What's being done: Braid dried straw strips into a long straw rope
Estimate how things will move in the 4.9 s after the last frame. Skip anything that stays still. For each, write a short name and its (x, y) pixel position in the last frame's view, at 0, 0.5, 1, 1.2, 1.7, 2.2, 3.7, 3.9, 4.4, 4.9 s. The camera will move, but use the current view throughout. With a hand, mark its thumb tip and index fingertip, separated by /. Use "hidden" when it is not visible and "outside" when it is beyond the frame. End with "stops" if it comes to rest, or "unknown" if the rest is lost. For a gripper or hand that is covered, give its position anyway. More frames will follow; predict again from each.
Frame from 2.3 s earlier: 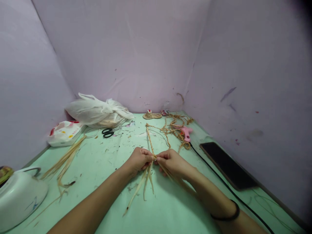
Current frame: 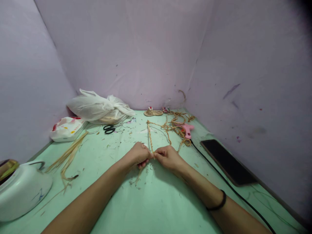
left hand: (152, 158)/(150, 158) (153, 159)/(154, 160) (152, 154)/(151, 155) (152, 155)/(152, 156) (155, 154)/(150, 157) (153, 157)/(152, 159) (151, 160)/(151, 163) (146, 156)/(146, 159) unknown
right hand: (155, 156)/(159, 163) (158, 157)/(156, 163) (153, 153)/(153, 155) (151, 154)/(154, 155) stops

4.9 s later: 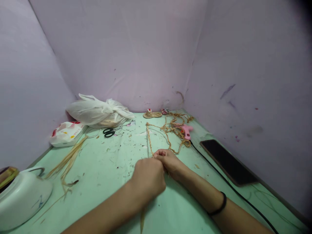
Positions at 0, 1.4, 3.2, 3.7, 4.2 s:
braided straw rope: (151, 146) (153, 149) hidden (146, 130) (147, 132)
bunch of loose straw strips: (70, 158) (70, 158) (79, 173) (94, 164) (94, 164)
right hand: (154, 159)/(156, 159) (156, 165)/(155, 170) (78, 164)/(75, 166) (110, 141)/(106, 143) (104, 140)/(105, 144)

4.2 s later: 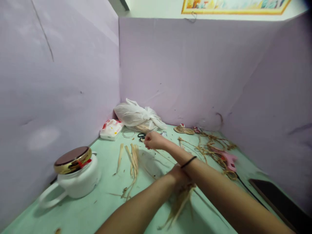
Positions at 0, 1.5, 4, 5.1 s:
braided straw rope: (190, 148) (198, 167) stops
single straw strip: (165, 158) (237, 215) (245, 230) hidden
left hand: (197, 182)/(193, 182) (204, 182)/(201, 184) (206, 184)/(205, 186) (198, 180)/(201, 184)
right hand: (147, 144)/(146, 147) (201, 183)/(201, 182) (201, 179)/(203, 183) (200, 179)/(205, 181)

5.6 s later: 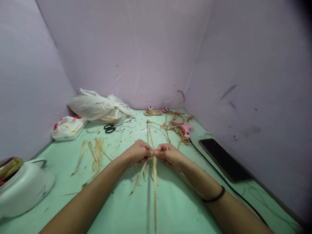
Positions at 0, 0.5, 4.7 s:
braided straw rope: (153, 145) (151, 145) (152, 153)
left hand: (153, 155)/(152, 158) (150, 156)/(151, 158) (154, 153)/(153, 148)

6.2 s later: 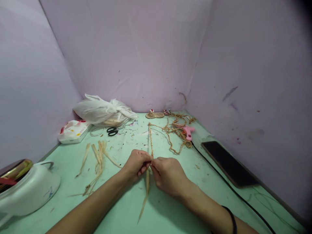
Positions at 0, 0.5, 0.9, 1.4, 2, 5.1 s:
braided straw rope: (152, 152) (152, 150) (153, 150) (150, 151) (151, 152) (155, 132)
left hand: (152, 159)/(151, 163) (155, 159)/(152, 164) (153, 163)/(151, 168) (158, 175)/(158, 177) (152, 164)/(152, 165) unknown
right hand: (154, 170)/(152, 170) (153, 154)/(155, 158) (155, 160)/(156, 164) (152, 160)/(151, 161) (155, 161)/(153, 165) (146, 115)/(146, 115)

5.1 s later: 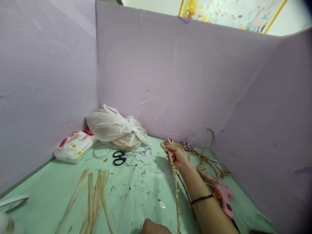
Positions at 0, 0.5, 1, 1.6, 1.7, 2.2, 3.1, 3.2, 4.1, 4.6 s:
braided straw rope: (175, 179) (160, 156) (154, 165) (150, 167) (149, 168) (152, 167) (146, 166) (147, 167) (150, 168) (147, 166)
right hand: (167, 147)/(167, 148) (171, 161)/(167, 152) (158, 177)/(157, 166) (155, 177)/(151, 170) (154, 180)/(152, 171) (151, 180)/(153, 169) (147, 173)/(149, 165) (151, 166)/(152, 159) (152, 172)/(149, 167) (148, 170)/(150, 174)

